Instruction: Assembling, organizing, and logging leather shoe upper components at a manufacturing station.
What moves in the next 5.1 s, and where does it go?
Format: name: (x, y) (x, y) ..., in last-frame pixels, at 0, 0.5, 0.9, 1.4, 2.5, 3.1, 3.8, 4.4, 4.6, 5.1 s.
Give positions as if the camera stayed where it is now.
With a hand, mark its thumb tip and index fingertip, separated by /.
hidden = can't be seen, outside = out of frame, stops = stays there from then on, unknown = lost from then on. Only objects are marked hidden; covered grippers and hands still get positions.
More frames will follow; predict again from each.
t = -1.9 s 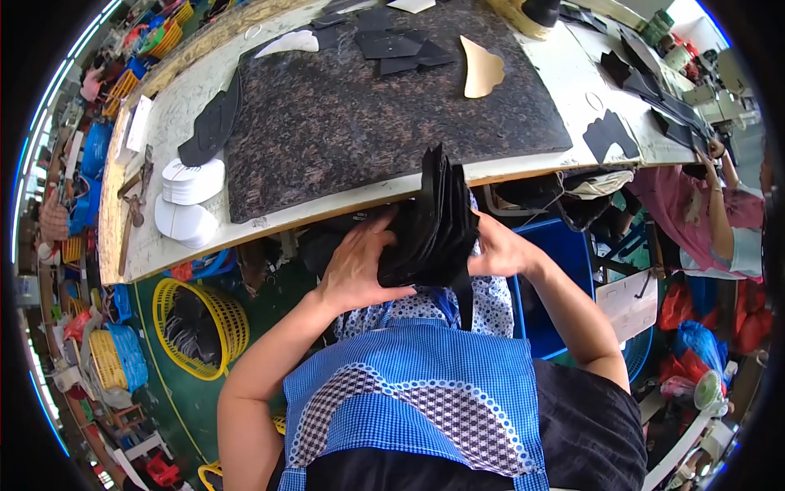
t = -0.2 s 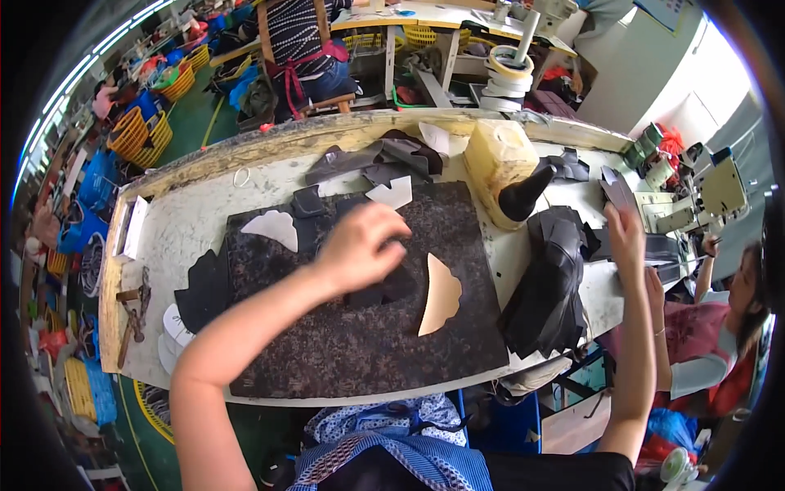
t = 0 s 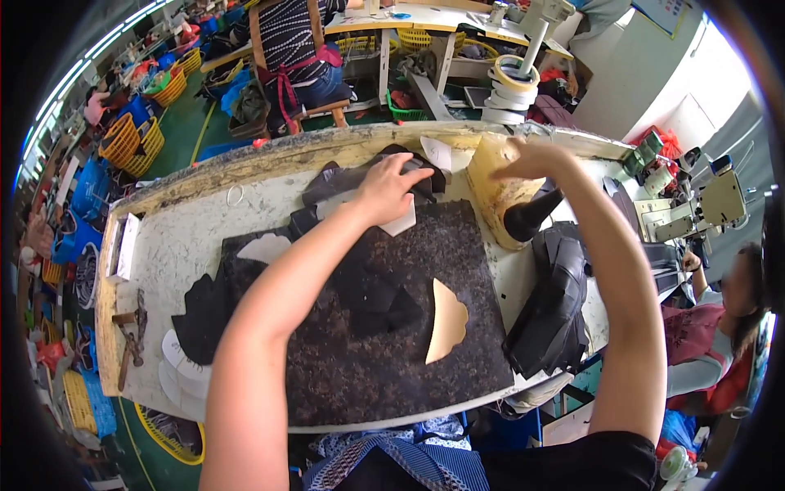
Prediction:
yellow glue container with black cone: (507, 190) (478, 161) (424, 141) (398, 167) stops
scalloped white toe reinforcement: (446, 322) (446, 322) (446, 322) (446, 322) (346, 380) (367, 432) (381, 403) (298, 435) (293, 443) (296, 477)
tan backing paper: hidden hidden hidden hidden hidden hidden (354, 401) (494, 431) hidden hidden
left hand: (409, 196)/(428, 173) (320, 170)/(336, 155) (180, 248)/(180, 229) (181, 323)/(179, 312) (322, 383)/(331, 382) (352, 450)/(342, 443) (354, 447)/(354, 451) (222, 376)/(252, 418) (225, 388)/(252, 429) (238, 427)/(269, 469)
right hand: (501, 182)/(518, 133) (486, 171)/(445, 129) (427, 176)/(389, 168) (385, 217)/(349, 199) (351, 381)/(341, 371) (370, 447)/(363, 442) (382, 395)/(360, 411) (500, 408)/(505, 404) (400, 443)/(397, 434) (351, 471)/(350, 471)

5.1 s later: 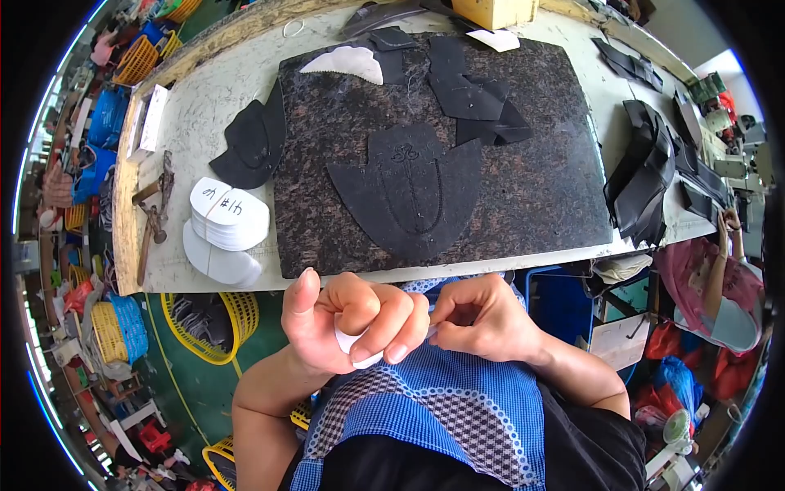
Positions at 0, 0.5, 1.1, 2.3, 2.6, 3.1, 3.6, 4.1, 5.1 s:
black embossed shoe vamp: (407, 190) (407, 190) (402, 186) (391, 180) (397, 197) (405, 192) stops
scalloped white toe reinforcement: (364, 346) (298, 321) (339, 322) hidden hidden hidden (356, 318) (423, 326) (425, 235)
left hand: (293, 254)/(331, 332) (269, 261)/(305, 309) (373, 263)/(369, 289) (410, 311)/(376, 308) (415, 316)/(382, 312) (417, 316)/(386, 311) (387, 348)/(365, 311) (402, 333)/(397, 250) (413, 290)/(428, 254)
right hand: (436, 337)/(435, 336) (550, 330)/(552, 326) (455, 271)/(438, 236) (436, 233)/(433, 227) (466, 238)/(483, 236) (453, 256)/(449, 247) (502, 294)/(511, 297) (456, 325)/(456, 311) (488, 137)/(496, 137)

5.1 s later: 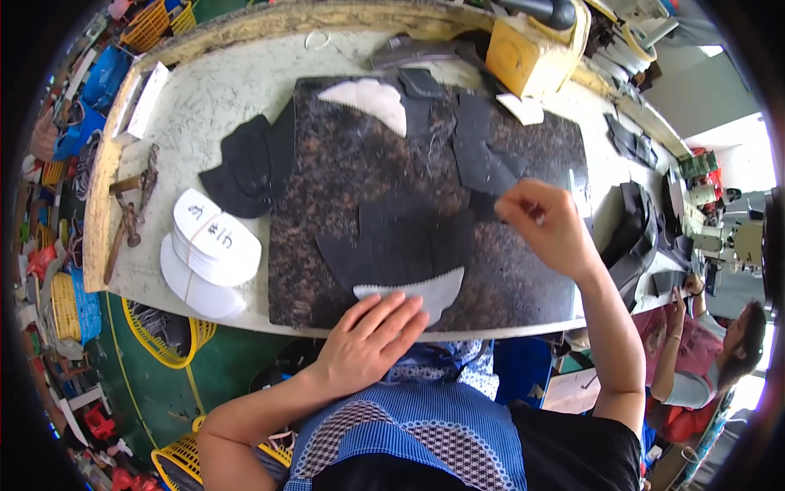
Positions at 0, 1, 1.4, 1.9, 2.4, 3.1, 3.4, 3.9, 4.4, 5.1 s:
yellow glue container with black cone: (535, 49) (582, 82) (580, 76) stops
brown fabric lining with glossy back: hidden (488, 59) (459, 8) (480, 141) (491, 230) (500, 221) (477, 225) (453, 265) (425, 371) (470, 411)
clear plastic backing film: hidden hidden hidden hidden hidden hidden hidden hidden (486, 385) (492, 360)
left hand: (398, 346)/(419, 315) (467, 56)/(462, 51) outside (462, 205)/(457, 90) (468, 192)/(463, 171) (505, 202)/(509, 216) (493, 230)/(495, 234) (486, 373)/(487, 368) (475, 458)/(478, 450) (466, 478)/(474, 472)
right hand: (497, 212)/(504, 212) (566, 100)/(629, 93) (548, 69)/(527, 76) (510, 124)/(493, 128) (531, 171)/(499, 167) (524, 216)/(508, 183) (518, 214)/(500, 204) (499, 340)/(487, 339) (490, 393)/(451, 376) (503, 360)/(496, 367)

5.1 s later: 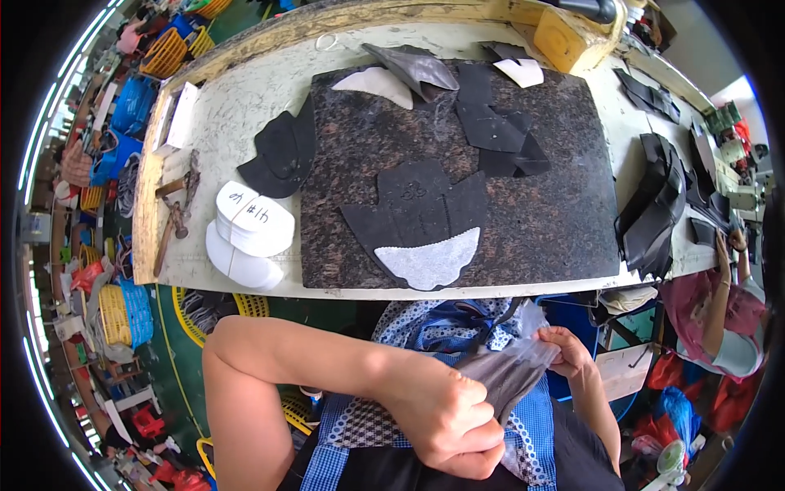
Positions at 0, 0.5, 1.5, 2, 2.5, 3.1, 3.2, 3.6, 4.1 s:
brown fabric lining with glossy back: (500, 378) (478, 358) (390, 227) (413, 208) (442, 235) (414, 345) (410, 334) (403, 315) (412, 318)
clear plastic backing film: (530, 331) (544, 323) hidden hidden hidden hidden hidden hidden hidden
left hand: (480, 441)/(488, 433) (486, 416)/(478, 408) (380, 159)/(360, 164) (395, 152)/(352, 83) (438, 221)/(440, 183) (394, 355)/(389, 343) (396, 346)/(390, 334) (398, 337)/(390, 327) (393, 345)/(384, 331)
right hand: (540, 331)/(534, 338) (555, 344)/(547, 344) (462, 185)/(452, 189) (429, 152)/(442, 138) (477, 201)/(466, 156) (437, 173)/(437, 172) (429, 180)/(430, 178) (426, 162)/(428, 155) (510, 169)/(511, 215)

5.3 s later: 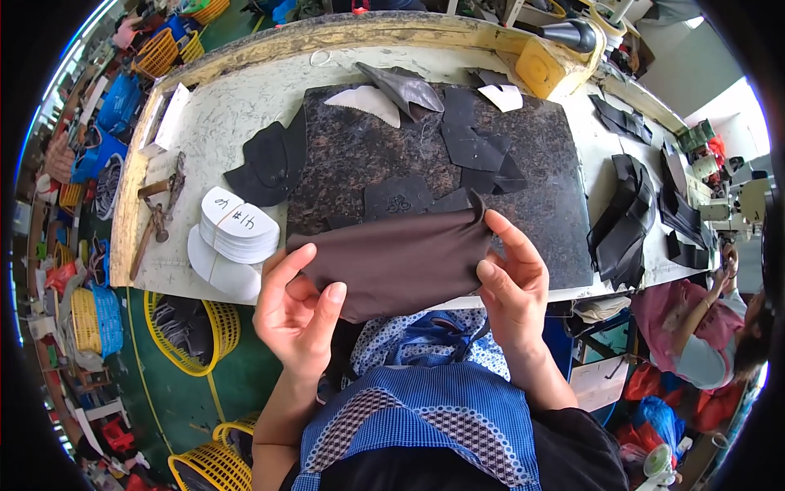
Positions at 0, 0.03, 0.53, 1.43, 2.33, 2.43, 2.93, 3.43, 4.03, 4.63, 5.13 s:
black embossed shoe vamp: (267, 163) (267, 163) (267, 163) (267, 163) (267, 163) (267, 163) (267, 163) (267, 163) (266, 151) (422, 235) (417, 234)
brown fabric lining with glossy back: (392, 261) (394, 261) (492, 251) (397, 272) (394, 225) (392, 224) (393, 227) (421, 237) (349, 222) stops
left hand: (338, 287)/(310, 246) (332, 286)/(303, 245) (412, 295)/(418, 181) (348, 296)/(343, 269) (353, 264)/(348, 237) (358, 264)/(352, 237) (353, 268)/(376, 251) (411, 236)/(420, 209) (298, 186)/(281, 167) (454, 320)/(456, 285) (346, 198)/(348, 180)
right hand: (478, 266)/(490, 214) (482, 265)/(493, 214) (501, 257)/(480, 248) (473, 284)/(472, 235) (458, 264)/(467, 215) (459, 262)/(467, 212) (479, 275)/(428, 228) (454, 323)/(436, 286) (473, 270)/(470, 238) (368, 98)/(367, 81) (362, 110)/(360, 95)

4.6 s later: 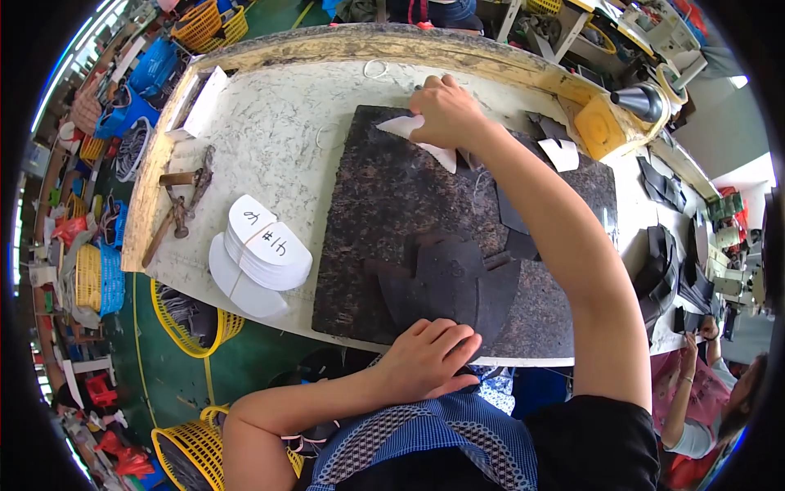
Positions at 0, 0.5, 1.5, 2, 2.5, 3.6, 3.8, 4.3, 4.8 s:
scalloped white toe reinforcement: (423, 139) (417, 141) (278, 129) (422, 317) (437, 397) (484, 406) (462, 384) (410, 435) (355, 415)
small black leather scrap: hidden (459, 154) (412, 154) (438, 165) stops
tan backing paper: hidden hidden hidden hidden hidden (561, 378) (545, 446) hidden hidden
left hand: (468, 375)/(476, 344) (386, 251)/(390, 233) (218, 132)/(218, 116) (404, 297)/(390, 288) (447, 376)/(438, 351) (378, 316)/(388, 373) (383, 245)/(388, 314) (336, 332)/(354, 399) (238, 317)/(295, 386)
right hand: (414, 129)/(415, 108) (405, 140)/(405, 120) (434, 130)/(430, 116) (421, 286)/(416, 288) (461, 385)/(457, 382) (602, 351)/(590, 348) (577, 385)/(582, 378) (439, 417)/(434, 410) (541, 405)/(541, 407)

